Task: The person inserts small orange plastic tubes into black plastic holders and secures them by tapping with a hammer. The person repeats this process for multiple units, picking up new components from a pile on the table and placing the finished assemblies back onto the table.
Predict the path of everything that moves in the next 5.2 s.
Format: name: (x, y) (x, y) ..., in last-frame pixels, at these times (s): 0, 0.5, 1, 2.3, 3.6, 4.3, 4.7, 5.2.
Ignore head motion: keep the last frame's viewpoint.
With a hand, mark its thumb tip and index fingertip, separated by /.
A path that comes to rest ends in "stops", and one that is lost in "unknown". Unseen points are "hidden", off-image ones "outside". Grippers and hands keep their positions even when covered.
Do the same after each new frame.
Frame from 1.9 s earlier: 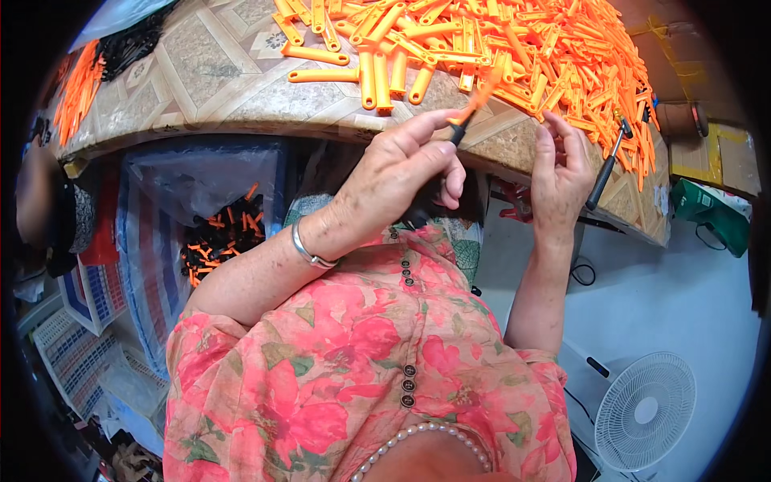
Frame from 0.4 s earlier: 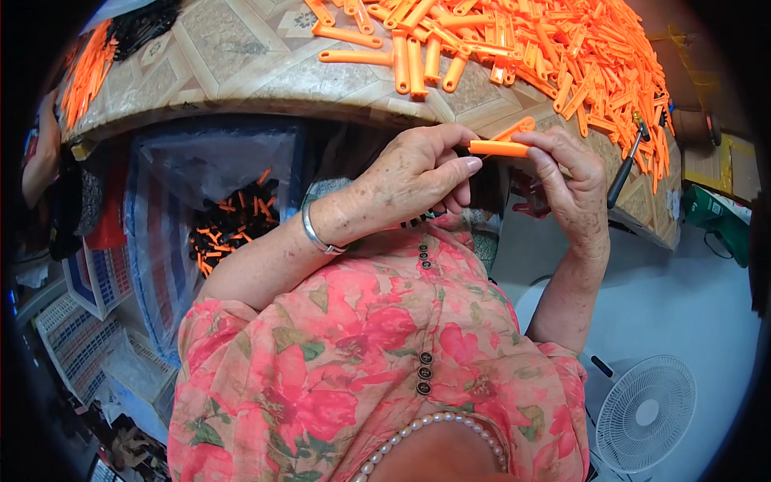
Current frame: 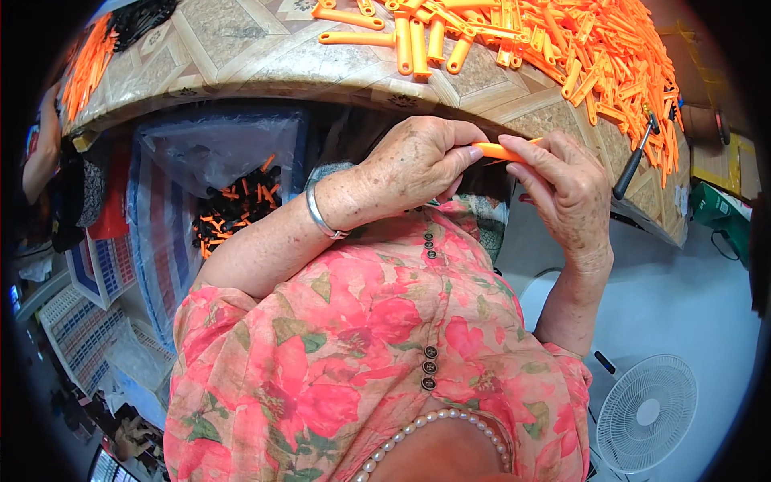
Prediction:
black pasta server with orange handle half: (467, 163) (473, 166) (472, 166) hidden (461, 156) (470, 145) stops
orange plastic handle half: (504, 152) (524, 155) (507, 163) (509, 179) (501, 107) (499, 97) (502, 88) (495, 97)
small black-handled hammer: (636, 154) (636, 154) (636, 154) (636, 154) (645, 147) (552, 159) (528, 158) (547, 145)
left hand: (478, 152)/(483, 155) (478, 169)/(484, 166) (474, 173)/(482, 169) (477, 179)/(481, 165) (476, 145)/(489, 137) stops
right hand: (516, 169)/(510, 140) (532, 166)/(530, 141) (521, 171)/(514, 142) (497, 188)/(508, 172) (618, 151)/(647, 139) (542, 208)/(556, 160) (535, 204)/(543, 157) (545, 192)/(554, 143)

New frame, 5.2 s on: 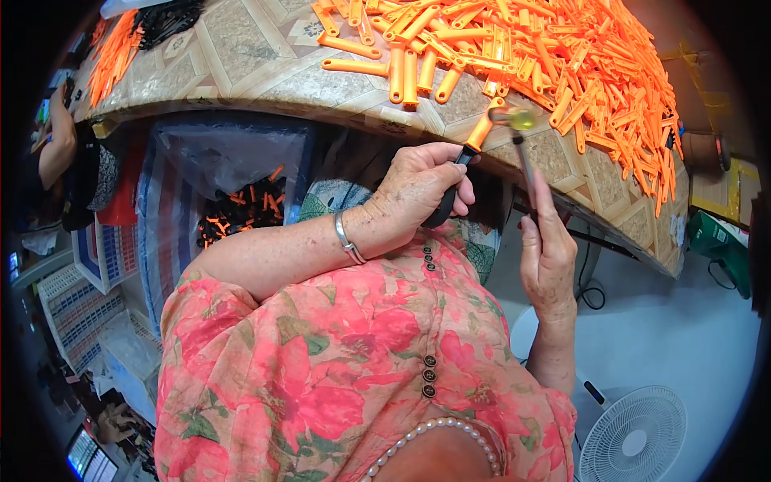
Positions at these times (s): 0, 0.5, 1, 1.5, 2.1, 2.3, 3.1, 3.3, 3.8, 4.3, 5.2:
black pasta server with orange handle half: (457, 172) (458, 167) (459, 165) (462, 166) (460, 165) (460, 164) (246, 203) hidden hidden hidden hidden
orange plastic handle half: (484, 125) (483, 118) (485, 112) (484, 114) (481, 113) (482, 109) (279, 183) hidden hidden hidden hidden
small black-handled hammer: (526, 172) (514, 196) (510, 188) (547, 190) (518, 181) (500, 184) (643, 164) stops
left hand: (461, 166)/(475, 164) (465, 164)/(479, 162) (467, 158)/(482, 159) (469, 158)/(483, 162) (466, 157)/(480, 161) (466, 157)/(481, 161) (246, 210)/(257, 207) (215, 225)/(217, 213) outside outside (420, 97)/(456, 96)
right hand: (528, 218)/(536, 170) (516, 243)/(526, 200) (516, 234)/(527, 189) (525, 237)/(546, 193) (518, 231)/(529, 180) (505, 229)/(516, 181) (617, 180)/(637, 169) (615, 179)/(633, 168) (614, 181)/(629, 167) (614, 187)/(629, 171) (532, 77)/(539, 64)

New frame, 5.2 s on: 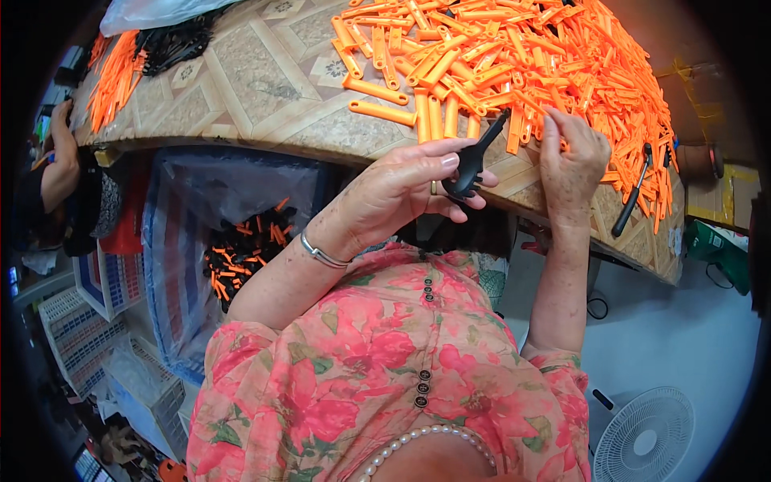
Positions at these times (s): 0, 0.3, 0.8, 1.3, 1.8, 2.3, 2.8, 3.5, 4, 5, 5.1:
black pasta server: (473, 157) (483, 157) (498, 178) (506, 205) (473, 184) (491, 192) (500, 208) (495, 224) (496, 238) (483, 244) (484, 245)
orange plastic handle half: hidden hidden hidden hidden (556, 165) (549, 190) (528, 213) (535, 226) (526, 237) (519, 250) (518, 250)
left hand: (453, 154)/(478, 145) (458, 151)/(483, 145) (496, 214)/(507, 167) (501, 215)/(508, 204) (478, 186)/(485, 185) (497, 202)/(510, 192) (499, 217)/(511, 208) (493, 231)/(500, 233) (495, 242)/(496, 243) (486, 258)/(482, 239) (481, 258)/(482, 240)
right hand: (544, 119)/(550, 105) (587, 183)/(590, 166) (571, 175)/(579, 154) (518, 206)/(520, 176) (544, 178)/(553, 161) (562, 212)/(557, 180) (537, 224)/(532, 203) (532, 236)/(531, 213) (525, 247)/(523, 226) (513, 253)/(516, 237) (511, 255)/(513, 242)

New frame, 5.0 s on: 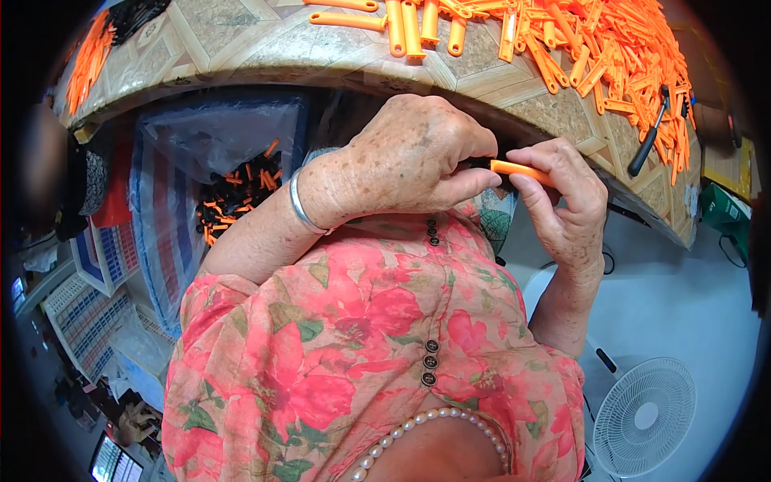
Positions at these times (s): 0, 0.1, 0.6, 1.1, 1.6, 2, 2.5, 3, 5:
small black-handled hammer: (653, 130) (653, 130) (653, 130) (653, 130) (653, 130) (653, 130) (653, 130) (656, 122) (534, 140)
black pasta server: (477, 163) (478, 164) (466, 174) (452, 184) (437, 196) (457, 189) (462, 158) (465, 149) (473, 145)
orange plastic handle half: (522, 171) (520, 171) (513, 178) (506, 179) (511, 187) (519, 175) (512, 103) (502, 87) (487, 73)
left hand: (480, 179)/(476, 157) (474, 179)/(475, 158) (466, 178)/(471, 163) (461, 186)/(461, 168) (477, 178)/(503, 203) (471, 200)/(479, 204) (492, 132)/(502, 147) (488, 121)/(500, 135) (487, 113)/(503, 123)
right hand: (514, 175)/(517, 155) (512, 177)/(513, 162) (497, 178)/(498, 172) (497, 183)/(509, 182) (516, 188)/(523, 163) (514, 181)/(519, 178) (518, 108)/(517, 87) (638, 135)/(660, 128) (542, 195)/(546, 151)

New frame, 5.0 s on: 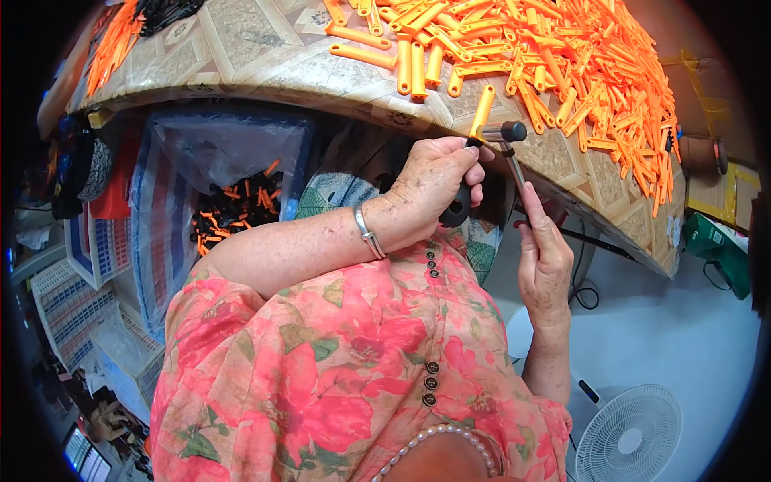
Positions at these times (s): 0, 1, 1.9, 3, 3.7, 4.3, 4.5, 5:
small black-handled hammer: (517, 175) (517, 170) (629, 163) stops
black pasta server: (464, 178) (465, 178) (455, 160) (407, 132) (453, 168) (445, 200) (444, 206) (444, 211)
orange plastic handle half: (482, 113) (481, 109) (492, 91) (436, 64) (507, 126) (515, 172) (516, 181) (505, 194)
orange plastic handle half: hidden hidden hidden (570, 56) (516, 152) (531, 197) (513, 196) (501, 207)
left hand: (479, 150)/(493, 160) (479, 150)/(493, 159) (478, 141)/(475, 129) (424, 102)/(438, 98) (481, 153)/(487, 158) (484, 190)/(487, 196) (480, 203)/(486, 206) (477, 211)/(473, 216)
right hand: (525, 227)/(529, 185) (524, 224)/(530, 180) (592, 126)/(603, 106) (574, 37)/(577, 34) (520, 154)/(537, 134) (525, 207)/(535, 180) (519, 206)/(520, 181) (506, 216)/(502, 192)

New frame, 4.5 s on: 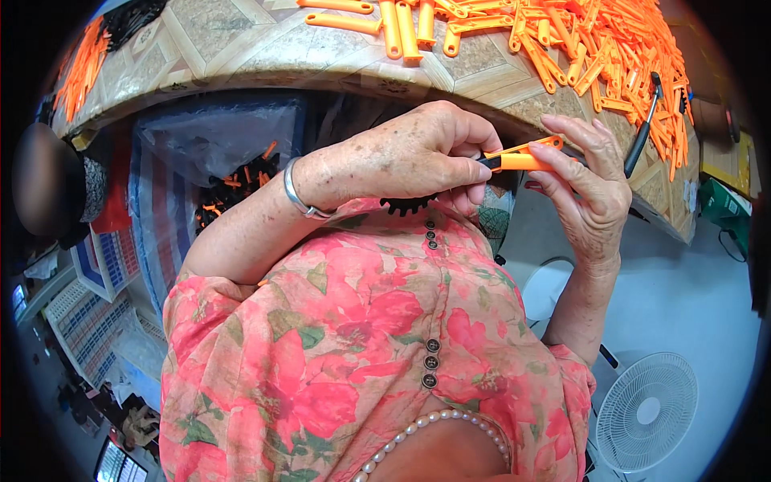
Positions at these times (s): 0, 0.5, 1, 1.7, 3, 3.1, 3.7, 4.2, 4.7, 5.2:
small black-handled hammer: (646, 123) (646, 123) (646, 123) (646, 123) (646, 123) (646, 123) (646, 123) (646, 123) (655, 120) (555, 144)
black pasta server: (452, 178) (453, 183) (459, 185) (468, 187) hidden hidden hidden (452, 167) (457, 150) (461, 148)
orange plastic handle half: (530, 146) (519, 161) hidden hidden hidden hidden hidden hidden hidden hidden
orange plastic handle half: (528, 163) (514, 175) (507, 178) (509, 189) (497, 183) (494, 182) (506, 164) (519, 120) (494, 80) (491, 77)
left hand: (492, 173)/(498, 175) (489, 182)/(485, 186) (473, 186)/(479, 170) (469, 200)/(479, 183) (464, 185)/(468, 171) (463, 185)/(468, 171) (483, 176)/(493, 152) (485, 140)/(501, 148) (474, 123)/(485, 120) (475, 120)/(485, 119)
right hand: (535, 173)/(535, 146) (521, 184)/(515, 159) (514, 191)/(515, 163) (508, 197)/(505, 172) (491, 193)/(499, 167) (491, 191)/(498, 170) (512, 170)/(515, 155) (543, 132)/(549, 96) (644, 143)/(661, 127) (546, 193)/(559, 144)

